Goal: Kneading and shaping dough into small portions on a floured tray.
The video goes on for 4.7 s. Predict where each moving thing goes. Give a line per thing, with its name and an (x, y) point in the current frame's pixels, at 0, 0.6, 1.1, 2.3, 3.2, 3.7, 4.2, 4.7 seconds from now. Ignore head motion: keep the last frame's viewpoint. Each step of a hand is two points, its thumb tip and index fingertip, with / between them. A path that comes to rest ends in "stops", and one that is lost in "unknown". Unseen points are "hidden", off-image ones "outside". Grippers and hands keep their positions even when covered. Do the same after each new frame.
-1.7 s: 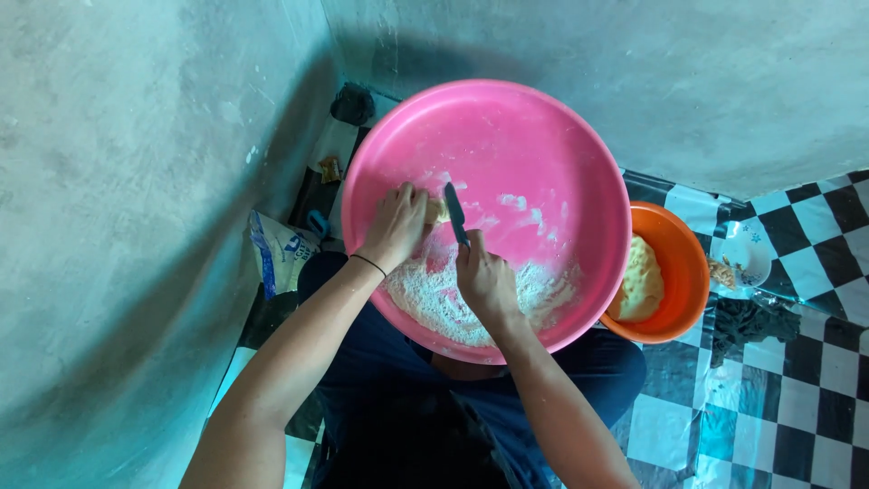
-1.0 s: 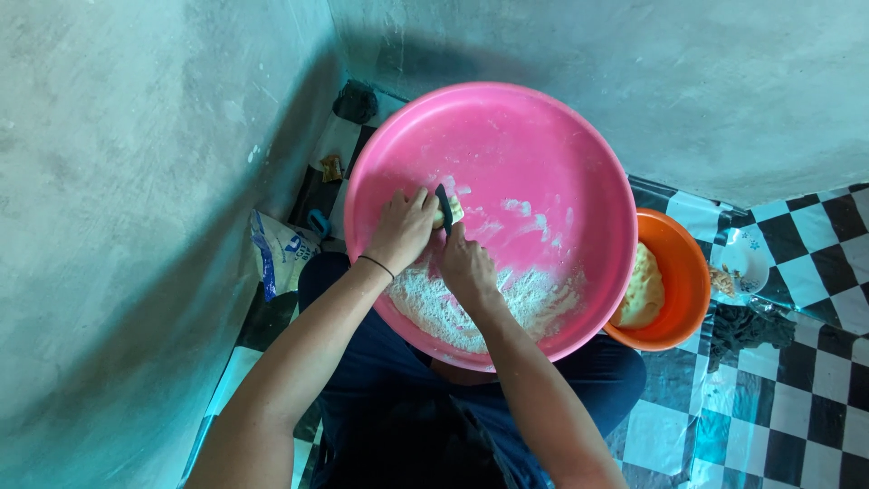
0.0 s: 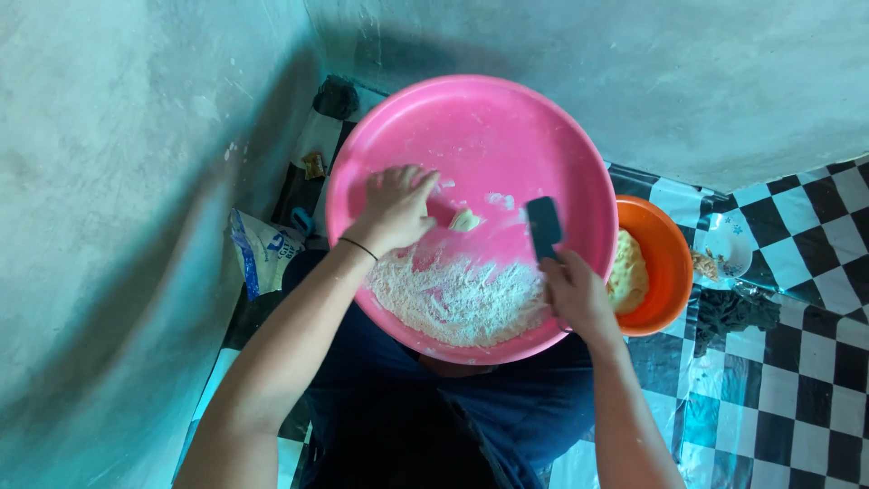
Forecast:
dark spatula: (546, 236) (599, 304) (608, 315) stops
small dough piece: (464, 220) (496, 216) (503, 249) (336, 250) (354, 230) (567, 293) hidden hidden
left hand: (433, 222)/(438, 173) (479, 204)/(482, 204) (481, 189)/(477, 216) (402, 209)/(398, 195) (422, 216)/(419, 199) (533, 241)/(549, 218) (462, 193)/(508, 193) (462, 207)/(510, 190)
right hand: (538, 268)/(539, 269) (594, 309)/(604, 309) (547, 257)/(548, 231) (442, 217)/(441, 200) (461, 209)/(460, 179) (529, 204)/(528, 171) (455, 283)/(480, 211) (487, 272)/(492, 205)

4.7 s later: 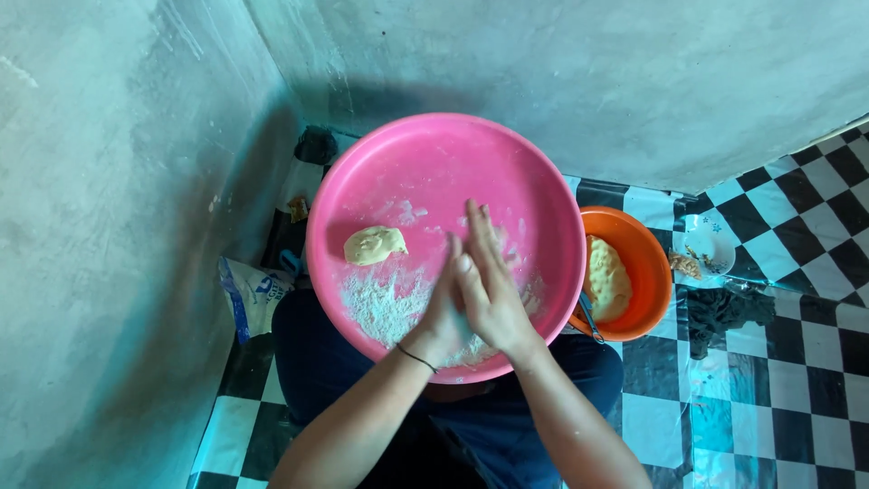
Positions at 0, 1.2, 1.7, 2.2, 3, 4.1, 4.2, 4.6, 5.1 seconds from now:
small dough piece: hidden (472, 235) (472, 240) (473, 245) hidden (473, 262) (484, 262) (477, 267) (477, 266)
left hand: (432, 228)/(477, 209) (450, 277)/(443, 255) (446, 279)/(444, 257) (445, 274)/(441, 251) (444, 275)/(443, 253) (439, 275)/(440, 254) (446, 263)/(450, 251) (480, 265)/(478, 256) (478, 267)/(473, 263)
right hand: (455, 283)/(455, 223) (465, 240)/(467, 210) (460, 273)/(456, 241) (480, 238)/(483, 209) (465, 217)/(462, 194) (478, 276)/(468, 256) (492, 265)/(481, 237) (480, 275)/(483, 258) (484, 277)/(485, 252)

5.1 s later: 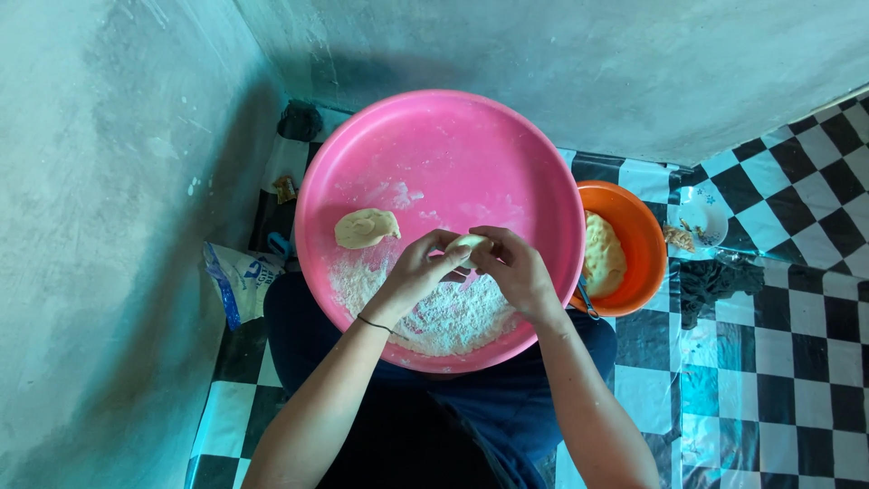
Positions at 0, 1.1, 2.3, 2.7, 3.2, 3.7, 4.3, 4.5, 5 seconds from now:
small dough piece: (467, 246) (464, 232) (458, 220) (463, 230) (456, 223) (460, 237) (403, 236) (311, 227) (280, 234)
left hand: (468, 248)/(463, 243) (470, 238)/(466, 204) (450, 221)/(445, 211) (452, 224)/(446, 203) (457, 228)/(449, 220) (465, 205)/(476, 219) (415, 233)/(412, 233) (330, 224)/(330, 208) (309, 219)/(295, 214)
right hand: (474, 257)/(475, 231) (476, 245)/(478, 238) (472, 219)/(474, 207) (477, 240)/(475, 228) (469, 240)/(470, 216) (473, 240)/(467, 229) (423, 235)/(421, 225) (395, 199)/(393, 188) (366, 218)/(362, 181)

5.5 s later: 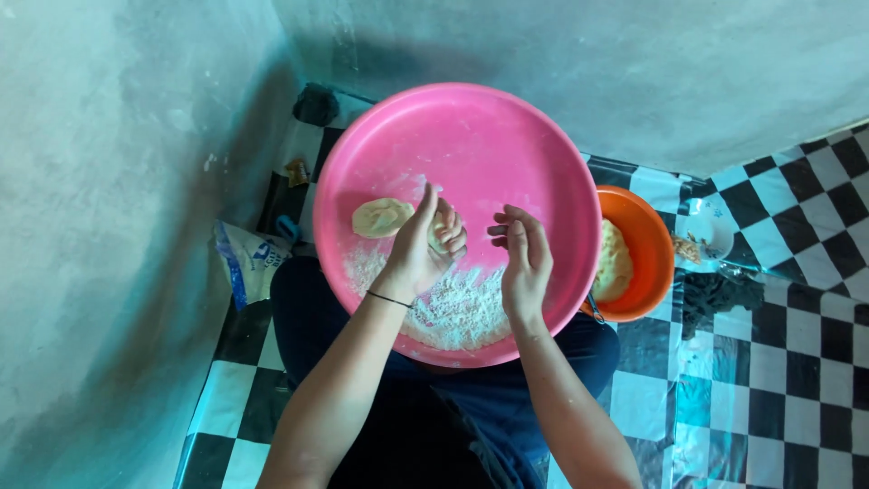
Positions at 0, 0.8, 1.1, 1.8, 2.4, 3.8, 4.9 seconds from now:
small dough piece: (440, 234) hidden hidden (493, 218) stops
left hand: (435, 186)/(452, 219) (456, 197)/(498, 193) (457, 195)/(501, 190) (469, 245)/(467, 214) stops
right hand: (517, 227)/(505, 207) (460, 266)/(468, 216) (469, 264)/(465, 227) (507, 215)/(508, 183) (503, 248)/(485, 218) (492, 266)/(483, 217) (510, 250)/(500, 214)

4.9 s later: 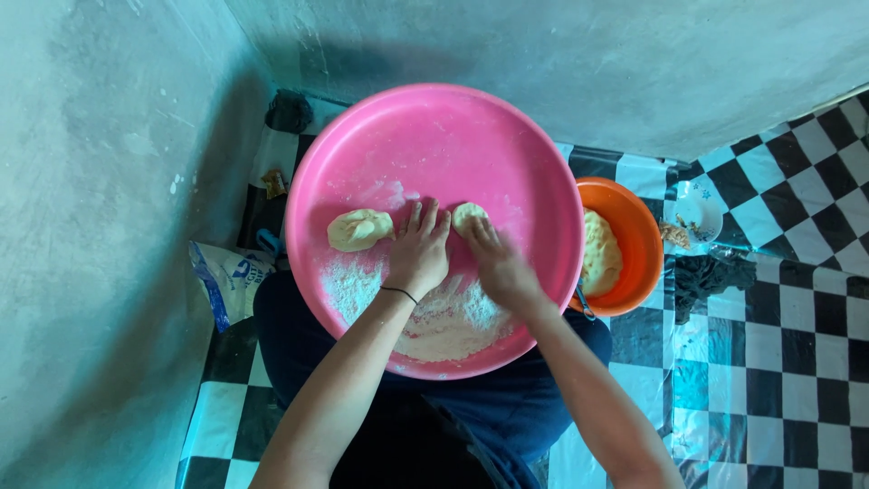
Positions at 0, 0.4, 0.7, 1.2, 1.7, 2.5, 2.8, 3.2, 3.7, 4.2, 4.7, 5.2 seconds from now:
right hand: (492, 250)/(480, 213) (476, 259)/(458, 219) (474, 249)/(454, 208) (462, 240)/(455, 197) (475, 244)/(460, 213) (498, 230)/(497, 203) (461, 236)/(478, 210) (462, 235)/(470, 202) (444, 226)/(444, 210) (508, 226)/(497, 191) (499, 232)/(500, 209) (484, 253)/(470, 220)

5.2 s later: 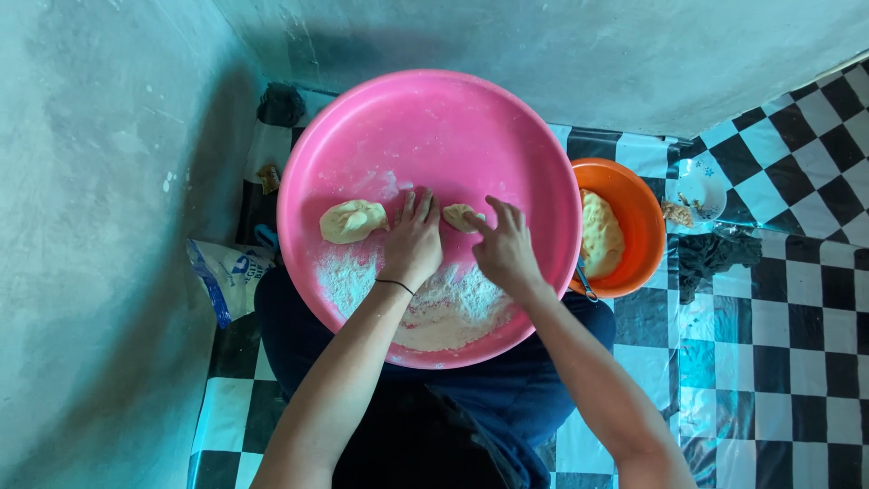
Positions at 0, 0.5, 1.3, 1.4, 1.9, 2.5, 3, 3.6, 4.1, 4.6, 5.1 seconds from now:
right hand: (482, 241)/(466, 209) (501, 239)/(469, 216) (479, 238)/(448, 206) (497, 237)/(461, 212) (458, 249)/(456, 211) (502, 234)/(468, 214) (458, 256)/(463, 205) (484, 239)/(461, 205) (487, 241)/(459, 212) (473, 245)/(464, 205) (489, 226)/(456, 210)

